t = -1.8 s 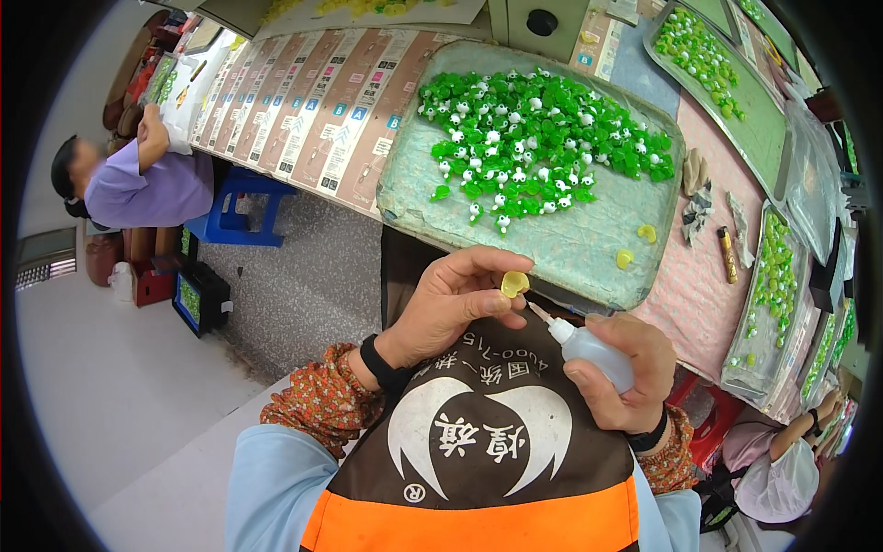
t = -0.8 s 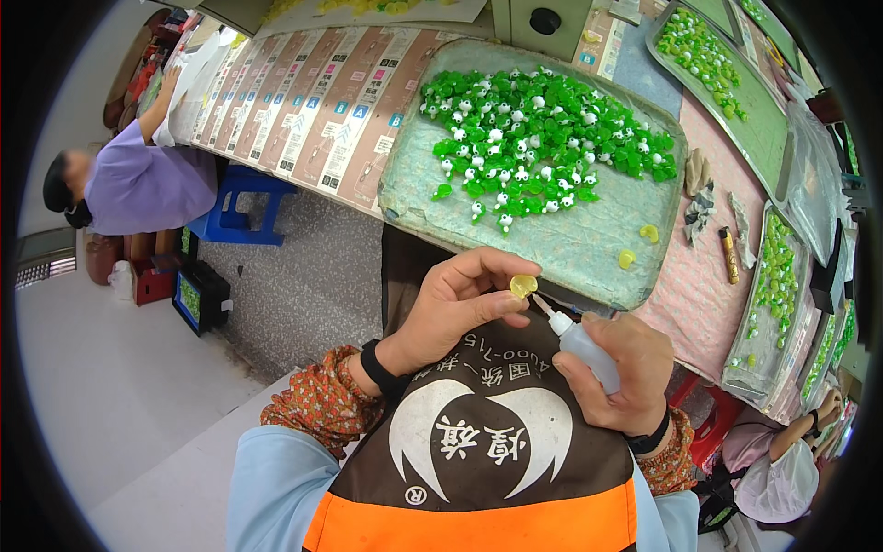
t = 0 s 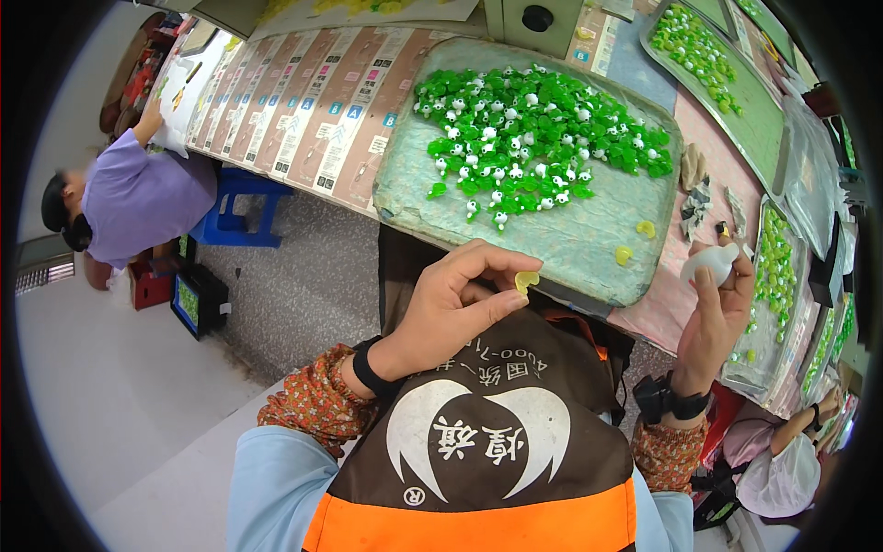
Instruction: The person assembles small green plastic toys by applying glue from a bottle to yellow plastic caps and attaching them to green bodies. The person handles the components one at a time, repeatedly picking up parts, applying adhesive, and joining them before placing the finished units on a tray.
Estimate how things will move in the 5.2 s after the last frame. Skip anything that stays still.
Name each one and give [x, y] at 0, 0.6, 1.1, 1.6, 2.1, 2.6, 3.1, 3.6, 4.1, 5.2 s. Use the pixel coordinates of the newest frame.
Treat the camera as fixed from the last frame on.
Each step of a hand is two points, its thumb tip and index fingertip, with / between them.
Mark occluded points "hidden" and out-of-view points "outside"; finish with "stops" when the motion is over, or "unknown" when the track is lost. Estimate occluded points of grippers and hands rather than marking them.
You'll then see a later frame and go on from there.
yellow plastic cap: [526, 282] [518, 268] [498, 249] [486, 255] [490, 258] [490, 258] [477, 255] [482, 258] stops
green toy body with panda head: [561, 196] [561, 196] [561, 196] [568, 215] [554, 221] [516, 244] [518, 239] [513, 239] [541, 227] [533, 219]
left hand: [514, 298]/[530, 265] [499, 270]/[529, 255] [474, 247]/[512, 235] [472, 260]/[499, 239] [475, 263]/[501, 242] [474, 265]/[499, 241] [462, 263]/[486, 239] [466, 268]/[490, 238] [477, 280]/[493, 243] [468, 272]/[489, 241]
right hand: [705, 270]/[723, 245] [713, 263]/[741, 247] [595, 224]/[587, 201] [588, 229]/[579, 209] [580, 228]/[571, 211] [570, 236]/[560, 219] [546, 244]/[539, 225] [539, 242]/[521, 225] [561, 236]/[562, 207] [566, 230]/[547, 209]

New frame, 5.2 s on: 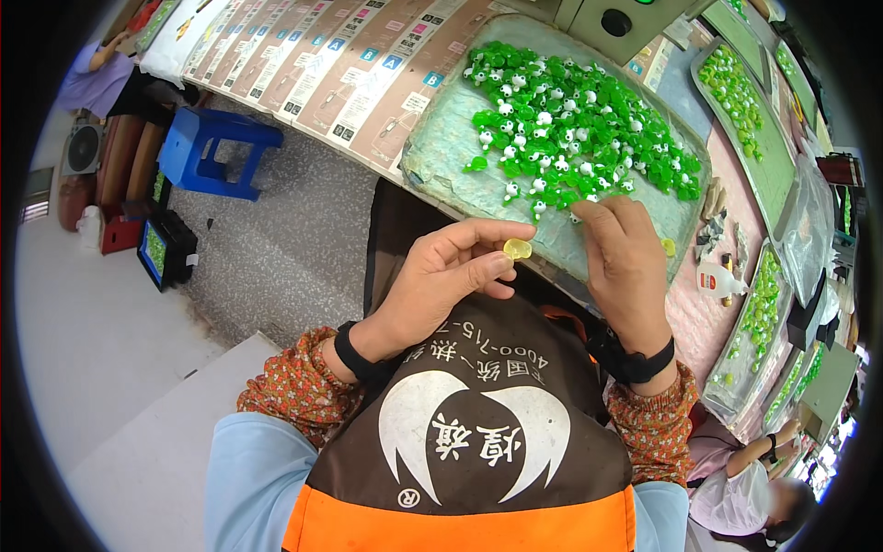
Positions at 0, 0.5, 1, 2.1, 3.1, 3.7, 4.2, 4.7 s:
yellow plastic cap: [517, 250] [523, 249] [527, 251] [538, 274] [539, 279] [537, 283] [531, 274] [531, 277]
green toy body with panda head: [575, 217] [582, 226] [577, 232] [541, 273] [542, 276] [539, 280] [536, 271] [539, 280]
left hand: [503, 259]/[524, 230] [511, 260]/[530, 230] [514, 264]/[533, 231] [527, 295]/[540, 247] [531, 292]/[540, 257] [532, 296]/[541, 266] [528, 285]/[535, 260] [520, 261]/[533, 262]
right hand: [597, 233]/[586, 209] [594, 239]/[592, 220] [587, 250]/[592, 234] [555, 295]/[564, 280] [557, 298]/[565, 280] [558, 299]/[561, 278] [556, 300]/[551, 272] [552, 290]/[552, 271]

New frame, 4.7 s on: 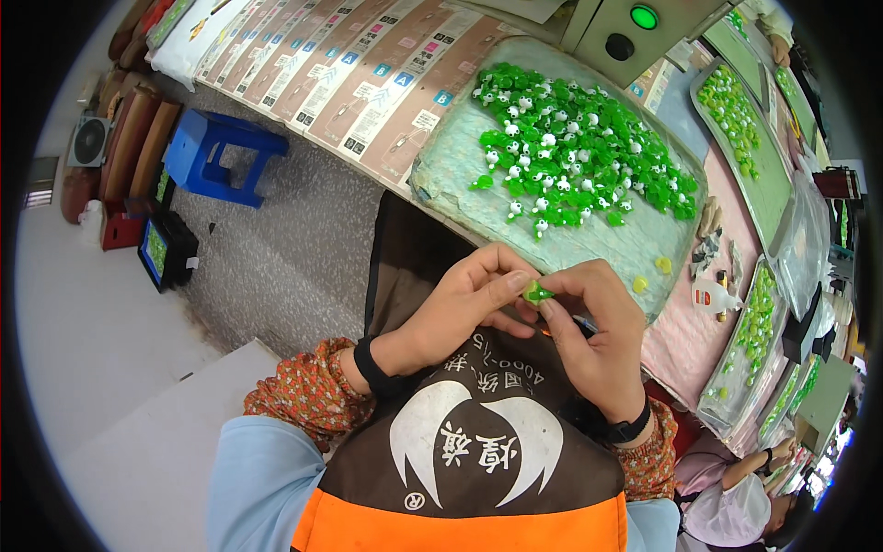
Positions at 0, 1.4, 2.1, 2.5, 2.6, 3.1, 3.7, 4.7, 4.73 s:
yellow plastic cap: [531, 291] [528, 302] [525, 312] stops
green toy body with panda head: [539, 294] [535, 298] [532, 308] stops
left hand: [522, 277]/[534, 277] [518, 291]/[520, 279] [518, 300]/[516, 285] stops
right hand: [551, 304]/[552, 286] [538, 311]/[541, 297] [533, 320]/[541, 309] [535, 322]/[542, 310] stops

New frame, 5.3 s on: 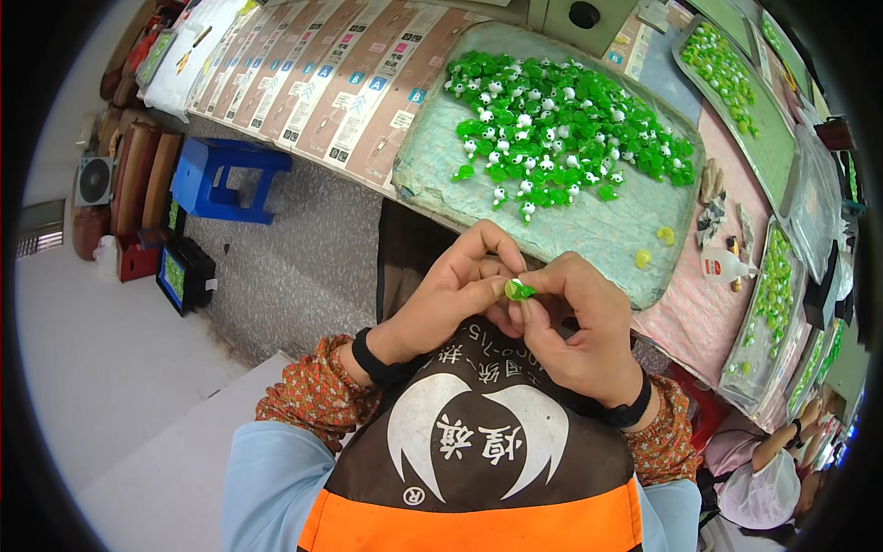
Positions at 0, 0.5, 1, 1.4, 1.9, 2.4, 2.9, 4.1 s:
yellow plastic cap: [512, 290] [509, 279] [508, 282] [508, 293] [510, 280] [512, 281] [510, 287] [538, 295]
green toy body with panda head: [521, 290] [520, 282] [513, 283] [512, 291] [516, 287] [515, 286] [514, 280] [548, 294]
left hand: [507, 274]/[512, 261] [507, 280]/[512, 266] [498, 262]/[509, 269] [505, 269]/[509, 274] [500, 287]/[510, 263] [502, 293]/[514, 262] [497, 278]/[510, 264] [525, 305]/[528, 280]

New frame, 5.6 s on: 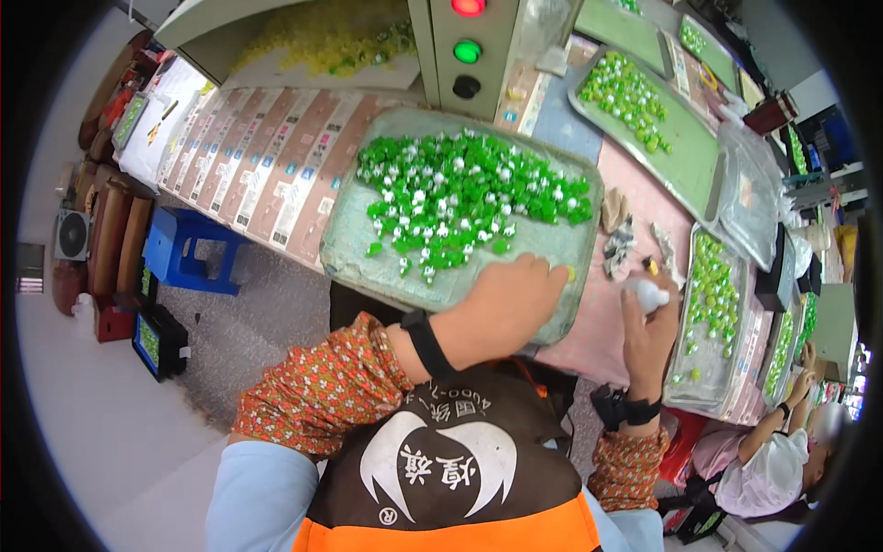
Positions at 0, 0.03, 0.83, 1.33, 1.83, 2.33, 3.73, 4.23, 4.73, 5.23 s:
white glue bottle: [644, 295] [646, 296] [567, 284] [445, 323] [452, 350] [492, 331] [452, 367] stops
yellow plastic cap: hidden hidden [538, 264] [443, 330] [444, 350] [423, 315] [411, 312] [410, 313] [407, 310] [406, 306]
left hand: [547, 306]/[548, 285] [545, 307]/[548, 285] [528, 283]/[530, 255] [430, 314]/[441, 309] [431, 353]/[439, 335] [404, 312]/[433, 294] [390, 315]/[409, 285] [388, 315]/[408, 291] [387, 313]/[404, 293] [390, 312]/[397, 289]
right hand: [629, 292]/[641, 278] [630, 294]/[641, 279] [557, 279]/[573, 259] [449, 325]/[462, 299] [450, 351]/[455, 326] [497, 347]/[508, 307] [446, 380]/[458, 342] [442, 374]/[453, 338] [448, 373]/[461, 338] [450, 371]/[464, 337]

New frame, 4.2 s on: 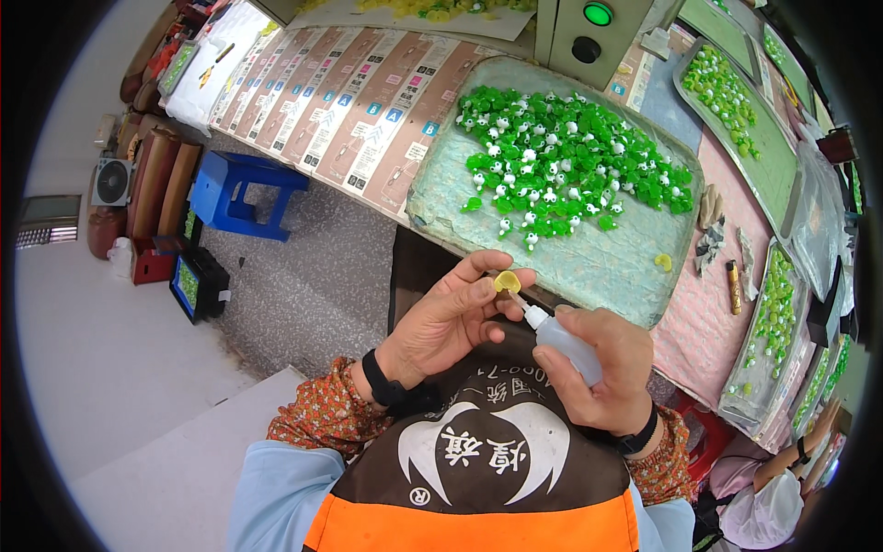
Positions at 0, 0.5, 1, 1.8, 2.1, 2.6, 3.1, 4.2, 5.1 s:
white glue bottle: [566, 346] [574, 349] [573, 347] [578, 346] [563, 348] [550, 344] [542, 340] [538, 341] [730, 272]
yellow plastic cap: [506, 283] [505, 279] [504, 275] [499, 271] [494, 266] [487, 265] [484, 264] [486, 256] [498, 261]
left hand: [483, 283]/[506, 258] [484, 280]/[502, 259] [487, 279]/[494, 255] [474, 271]/[494, 251] [466, 268]/[489, 244] [465, 273]/[483, 241] [465, 272]/[481, 241] [469, 268]/[476, 247] [474, 265]/[492, 242]
right hand: [539, 355]/[562, 318] [545, 355]/[571, 319] [547, 353]/[573, 318] [548, 353]/[577, 318] [533, 357]/[558, 319] [521, 349]/[545, 315] [516, 345]/[537, 311] [521, 343]/[539, 308] [726, 272]/[747, 253]

